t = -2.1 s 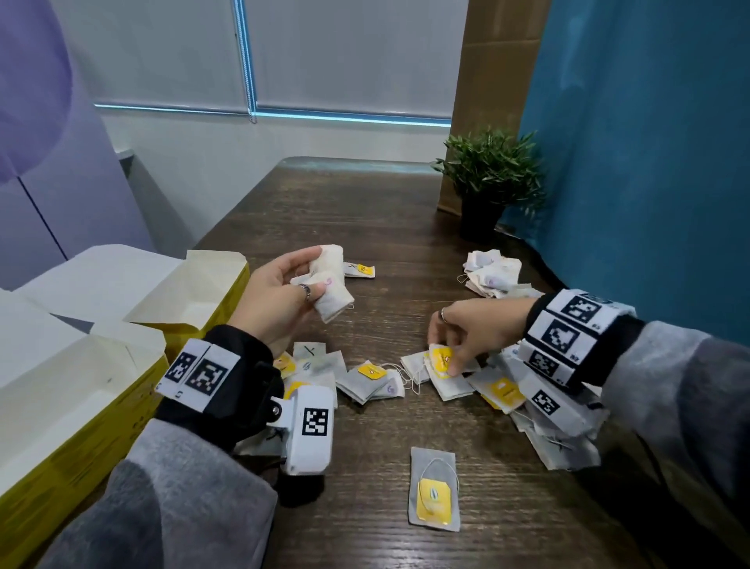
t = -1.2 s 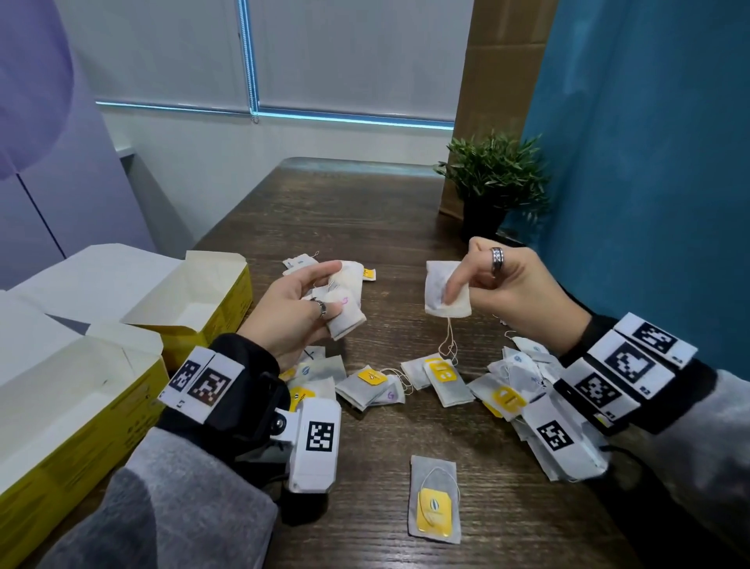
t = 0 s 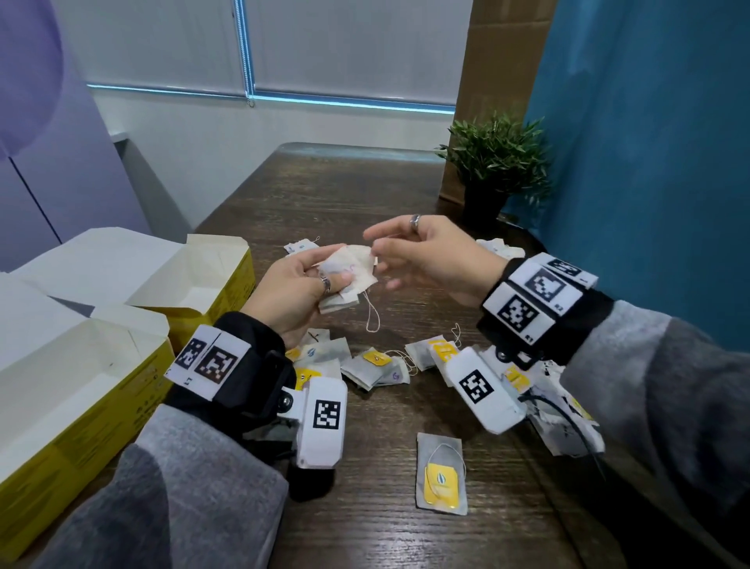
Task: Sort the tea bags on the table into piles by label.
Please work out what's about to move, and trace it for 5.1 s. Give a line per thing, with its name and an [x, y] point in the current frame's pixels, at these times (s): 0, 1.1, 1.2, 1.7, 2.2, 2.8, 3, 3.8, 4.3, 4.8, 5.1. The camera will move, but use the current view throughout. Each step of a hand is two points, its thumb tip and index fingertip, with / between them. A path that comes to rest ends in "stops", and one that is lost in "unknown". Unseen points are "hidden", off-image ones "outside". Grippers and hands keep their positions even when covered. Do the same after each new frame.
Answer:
bunch of white tea bags: [339, 291] [330, 278] [335, 281] [340, 282] [324, 264] [350, 259] [358, 256] [324, 270] [317, 271] stops
purple-marked tea bag with yellow tag: [368, 367] [434, 282] [433, 275] [373, 258] hidden hidden hidden hidden hidden hidden hidden
white tea bag with purple mark: [395, 373] [395, 373] [395, 373] [395, 373] [377, 326] [370, 276] [386, 268] hidden hidden hidden hidden
X-marked tea bag with yellow tag: hidden hidden hidden hidden hidden hidden hidden [281, 354] [289, 360] [344, 253] [346, 243]
small bunch of X-marked tea bags: hidden hidden hidden hidden hidden hidden hidden [329, 355] [327, 356] [414, 258] [454, 231]
left hand: [349, 275]/[350, 246] [332, 265]/[336, 240] [337, 270]/[351, 250] [340, 235]/[368, 243] [322, 280]/[309, 212] [356, 292]/[346, 247] [357, 291]/[353, 247] [315, 271]/[329, 268] [275, 351]/[295, 343] [337, 250]/[346, 251] [318, 202]/[359, 242]
right hand: [371, 248]/[366, 241] [426, 296]/[434, 296] [432, 291]/[439, 284] [372, 262]/[383, 252] [373, 335]/[371, 308] [369, 280]/[381, 268] [376, 269]/[393, 259] [370, 285]/[367, 270] [326, 370]/[330, 341] [397, 265]/[414, 242] [431, 242]/[447, 210]

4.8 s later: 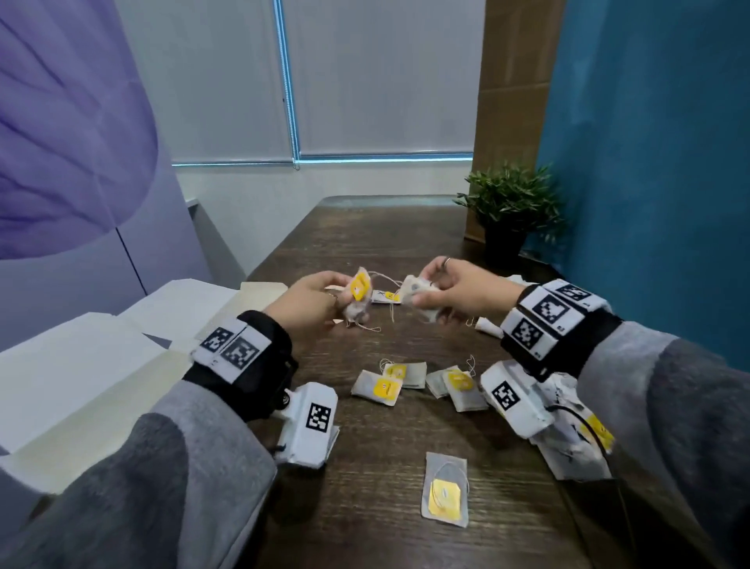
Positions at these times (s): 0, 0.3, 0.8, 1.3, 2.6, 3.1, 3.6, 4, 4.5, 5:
X-marked tea bag with yellow tag: [359, 293] [360, 286] [363, 298] [350, 308] [383, 326] [378, 310] [378, 323] stops
small bunch of X-marked tea bags: [420, 296] [452, 272] [426, 286] [415, 297] [408, 330] [377, 291] [380, 310] stops
white tea bag with black X: [311, 438] [311, 438] [311, 438] [311, 438] [311, 438] [311, 438] [311, 438] [311, 438] [308, 434] [351, 355]
pair of tea bags with yellow tags: [458, 386] [458, 386] [458, 386] [458, 386] [458, 386] [458, 386] [458, 386] [454, 387] [462, 386] [432, 341]
left hand: [356, 291]/[362, 291] [340, 253]/[372, 284] [376, 283]/[399, 291] [376, 304]/[378, 297] [408, 353]/[420, 335] [372, 311]/[378, 304] [339, 300]/[338, 283] [351, 375]/[359, 360] [328, 437]/[335, 418] [365, 352]/[374, 358]
right hand: [408, 302]/[422, 282] [434, 282]/[447, 254] [411, 294]/[424, 271] [413, 291]/[410, 290] [391, 324]/[389, 315] [489, 262]/[487, 267] [473, 331]/[471, 325] [449, 400]/[432, 369] [453, 404]/[452, 376] [421, 350]/[423, 328]

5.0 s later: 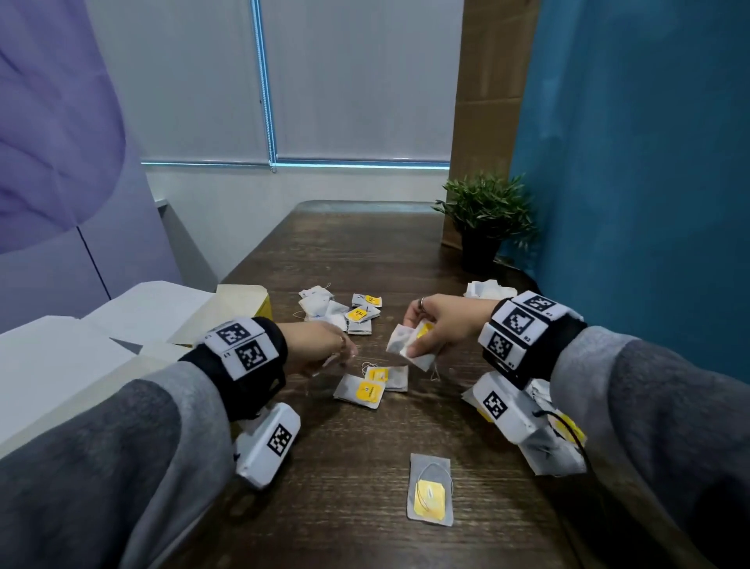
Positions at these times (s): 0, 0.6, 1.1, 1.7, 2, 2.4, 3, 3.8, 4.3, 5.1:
white tea bag with black X: [334, 358] hidden hidden [341, 336] [336, 342] [338, 336] [361, 329] [360, 343] hidden hidden
tea bag with yellow tag: [360, 391] [358, 402] [346, 322] [368, 301] [387, 284] [367, 293] [399, 298] [364, 312] [357, 326] [349, 323]
tea bag with yellow tag: [388, 378] [392, 367] [409, 310] [407, 287] [406, 275] [392, 293] hidden hidden hidden hidden
pair of tea bags with yellow tags: [414, 344] [410, 378] [429, 328] [401, 316] [424, 301] [412, 316] [430, 317] [417, 306] [400, 293] [386, 316]
left hand: [348, 356]/[357, 361] [360, 400]/[357, 390] [344, 328]/[340, 328] [339, 314]/[372, 309] [355, 343]/[349, 317] [344, 317]/[361, 312] [359, 326]/[360, 291] [363, 304]/[378, 303] [349, 293]/[354, 312] [363, 306]/[374, 307]
right hand: [404, 352]/[406, 331] [394, 386]/[393, 363] [415, 329]/[407, 314] [379, 316]/[382, 303] [405, 297]/[406, 284] [389, 314]/[390, 296] [413, 315]/[413, 301] [408, 299]/[412, 293] [398, 282]/[404, 278] [371, 304]/[371, 300]

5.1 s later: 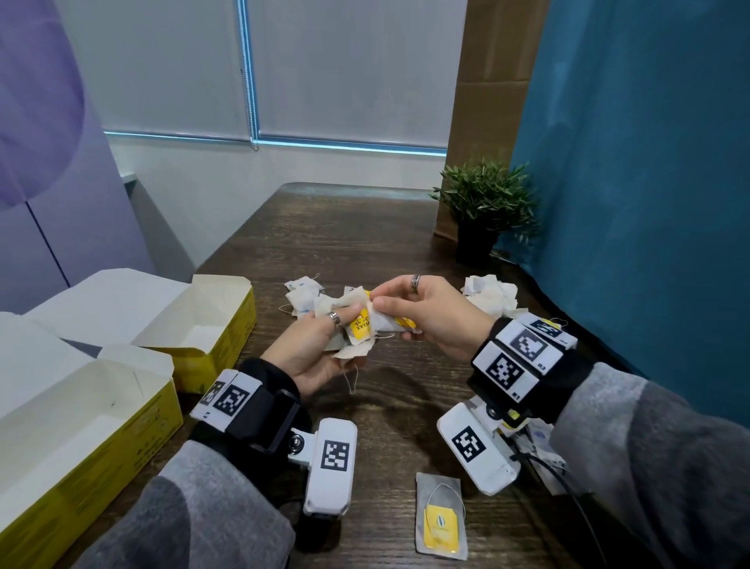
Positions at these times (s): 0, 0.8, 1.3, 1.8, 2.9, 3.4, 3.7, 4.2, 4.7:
tea bag with yellow tag: [346, 323] [363, 309] [362, 305] [363, 312] [272, 288] [310, 298] [343, 299] hidden hidden
pair of tea bags with yellow tags: [389, 317] [413, 282] [412, 272] [392, 273] [406, 285] [481, 311] stops
white tea bag with blue mark: hidden hidden hidden hidden hidden hidden hidden [533, 369] [549, 373]
left hand: [361, 304]/[372, 304] [350, 326]/[357, 314] [352, 318]/[353, 316] [356, 323]/[372, 297] [272, 299]/[259, 258] [305, 311]/[303, 272] [330, 285]/[336, 276] [342, 282]/[335, 269] [470, 505]/[472, 464]
right hand: [372, 303]/[372, 299] [426, 283]/[423, 270] [434, 286]/[430, 280] [394, 284]/[399, 273] [412, 281]/[400, 264] [485, 297]/[484, 290] [502, 287]/[501, 282] [518, 301]/[518, 297] [539, 364]/[534, 370]

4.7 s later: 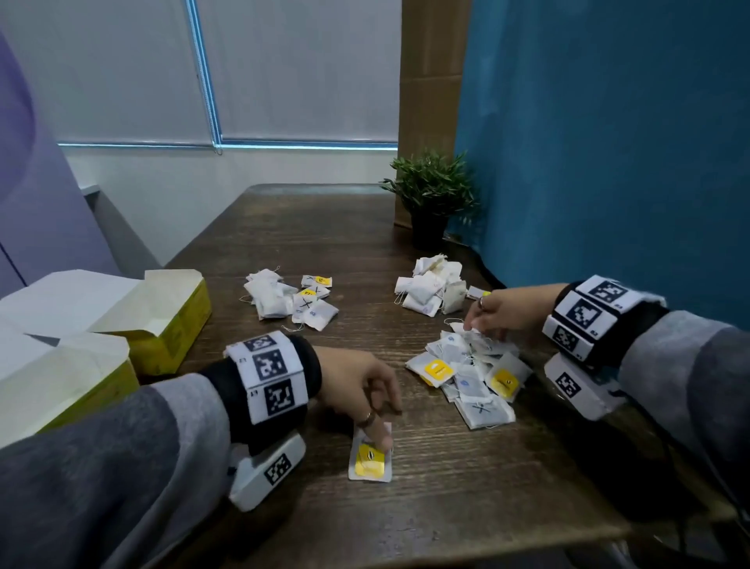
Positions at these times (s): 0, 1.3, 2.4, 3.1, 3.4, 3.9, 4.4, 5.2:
flat tea bag with yellow logo tag: [371, 452] [319, 299] [323, 325] [338, 305] [336, 319] hidden hidden hidden
white tea bag with blue mark: [480, 334] [383, 277] hidden hidden hidden hidden hidden hidden
blue-marked tea bag with yellow tag: [431, 368] [431, 368] [422, 295] [389, 306] [457, 272] hidden hidden hidden
tea bag with dangling yellow and red tag: hidden hidden [457, 357] [457, 357] [457, 357] [457, 357] [464, 374] [396, 332]
white tea bags with looped string: hidden hidden hidden hidden hidden [495, 358] [496, 367] [470, 311]
left hand: [395, 439]/[404, 410] [328, 284]/[355, 278] [345, 303]/[356, 294] [377, 309]/[379, 300] [368, 296]/[380, 297] [418, 332]/[433, 338] [452, 382]/[454, 373] [392, 346]/[378, 335]
right hand: [469, 325]/[467, 332] [382, 261]/[382, 256] [410, 317]/[419, 299] [392, 288]/[387, 286] [461, 264]/[458, 260] [491, 348]/[476, 345] [481, 369]/[488, 360] [462, 293]/[464, 286]

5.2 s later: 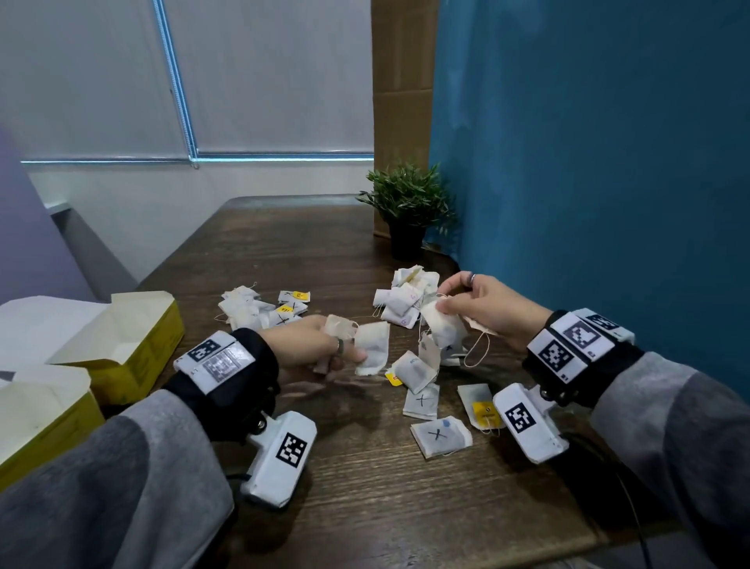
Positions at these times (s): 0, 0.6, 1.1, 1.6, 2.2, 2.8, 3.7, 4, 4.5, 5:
tea bag with dangling yellow and red tag: [370, 348] [315, 340] [341, 322] [342, 338] [272, 302] hidden hidden hidden hidden hidden
white tea bags with looped string: [444, 324] [429, 316] [416, 309] [387, 327] [417, 264] [416, 288] hidden hidden hidden hidden
white tea bag with blue circle mark: [414, 371] [414, 371] [414, 371] [414, 371] [414, 371] [414, 371] [392, 299] [370, 291] [363, 304] [351, 303]
X-marked tea bag with yellow tag: [422, 401] [422, 401] [422, 401] [422, 401] [422, 401] [422, 401] [419, 317] [393, 313] [378, 338] [390, 293]
tea bag with yellow tag: hidden [440, 355] [440, 355] [440, 355] [440, 355] [440, 355] [401, 342] [369, 363] [334, 344] [310, 325]
left hand: [367, 363]/[352, 353] [324, 327]/[334, 327] [387, 300]/[382, 315] [379, 332]/[374, 336] [282, 287]/[298, 292] [331, 303]/[333, 284] [368, 308]/[379, 313] [354, 326]/[379, 322] [356, 306]/[368, 313] [334, 305]/[346, 295]
right hand: [436, 306]/[438, 298] [436, 298]/[439, 299] [423, 293]/[416, 297] [376, 307]/[363, 312] [417, 265]/[418, 252] [419, 278]/[426, 286] [401, 292]/[401, 284] [374, 288]/[373, 279] [362, 325]/[353, 307] [394, 296]/[387, 283]

